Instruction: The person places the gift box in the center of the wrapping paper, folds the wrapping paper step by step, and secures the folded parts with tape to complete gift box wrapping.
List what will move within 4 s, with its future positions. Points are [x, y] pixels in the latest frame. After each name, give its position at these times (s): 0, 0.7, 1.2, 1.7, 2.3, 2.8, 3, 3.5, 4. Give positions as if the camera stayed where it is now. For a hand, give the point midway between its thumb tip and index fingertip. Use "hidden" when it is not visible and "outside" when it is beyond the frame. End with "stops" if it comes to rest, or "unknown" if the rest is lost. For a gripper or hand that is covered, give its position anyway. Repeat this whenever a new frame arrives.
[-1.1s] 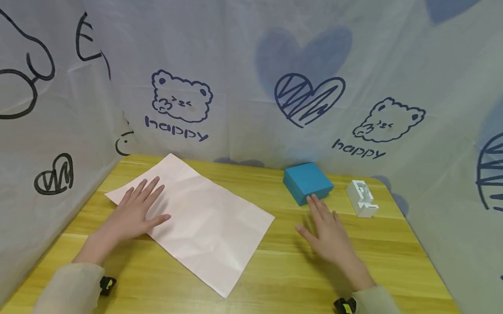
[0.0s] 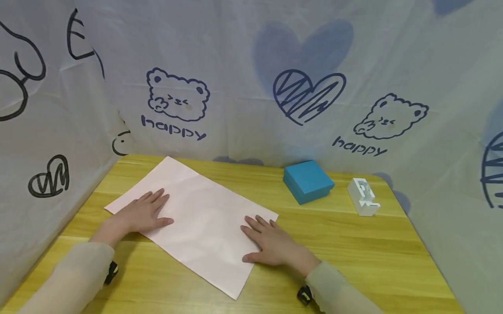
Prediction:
pink wrapping paper: [199, 221] [233, 236] [256, 243] stops
left hand: [174, 205] [190, 237] [202, 248] [194, 237] [192, 234] [191, 234] [191, 232] [212, 197] [259, 182]
right hand: [241, 236] [282, 238] [306, 242] stops

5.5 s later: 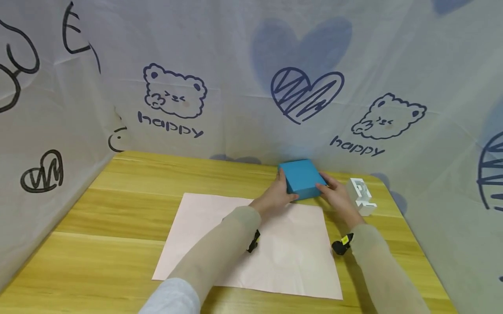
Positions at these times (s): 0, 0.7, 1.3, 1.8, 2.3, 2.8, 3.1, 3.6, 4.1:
blue gift box: [302, 179] [293, 176] [269, 196] [256, 220] [254, 228] [255, 233] stops
left hand: [286, 179] [273, 175] [248, 192] [238, 214] [236, 223] [237, 228] [237, 228] [236, 227] [237, 222]
right hand: [314, 176] [308, 179] [285, 204] [275, 227] [272, 236] [273, 240] [273, 239] [272, 239] [296, 225]

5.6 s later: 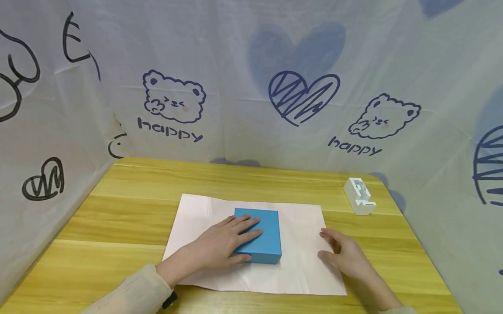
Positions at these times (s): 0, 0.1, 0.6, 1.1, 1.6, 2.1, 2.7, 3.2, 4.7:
right hand: [315, 236] [314, 237] [314, 239] [316, 236] [323, 225] [310, 220] [282, 220] [265, 225] [263, 227]

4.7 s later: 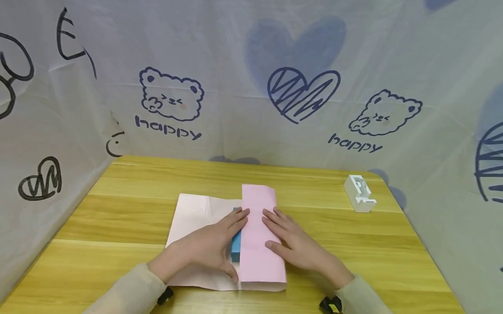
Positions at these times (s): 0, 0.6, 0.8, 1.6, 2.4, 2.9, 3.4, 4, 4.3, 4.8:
left hand: [245, 239] [251, 225] stops
right hand: [262, 225] [262, 226] [262, 225] [273, 199] [272, 196] [272, 193] [271, 190] [278, 203] [279, 224] [279, 251]

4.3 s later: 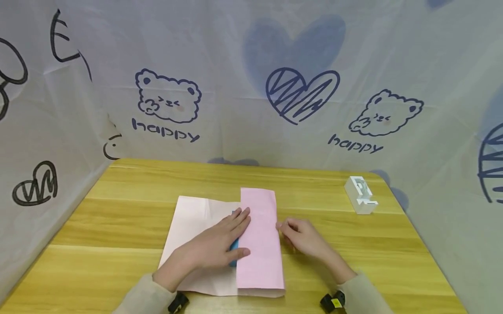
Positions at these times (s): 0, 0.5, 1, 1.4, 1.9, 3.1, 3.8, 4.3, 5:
right hand: [279, 227] [279, 255] [278, 262] [279, 263] [279, 270] [280, 276] [257, 230] unknown

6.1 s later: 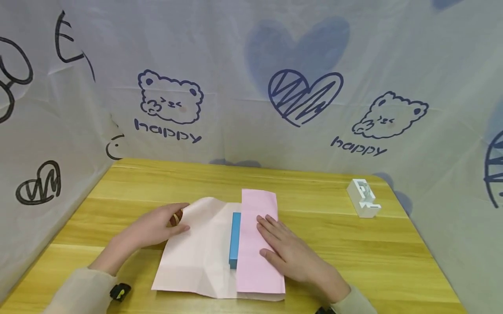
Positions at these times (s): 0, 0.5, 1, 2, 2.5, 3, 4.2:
pink wrapping paper: [244, 247] [244, 246] [249, 244] [254, 242] stops
left hand: [192, 213] [195, 208] [229, 198] [262, 212] [258, 224] [259, 214] [241, 224]

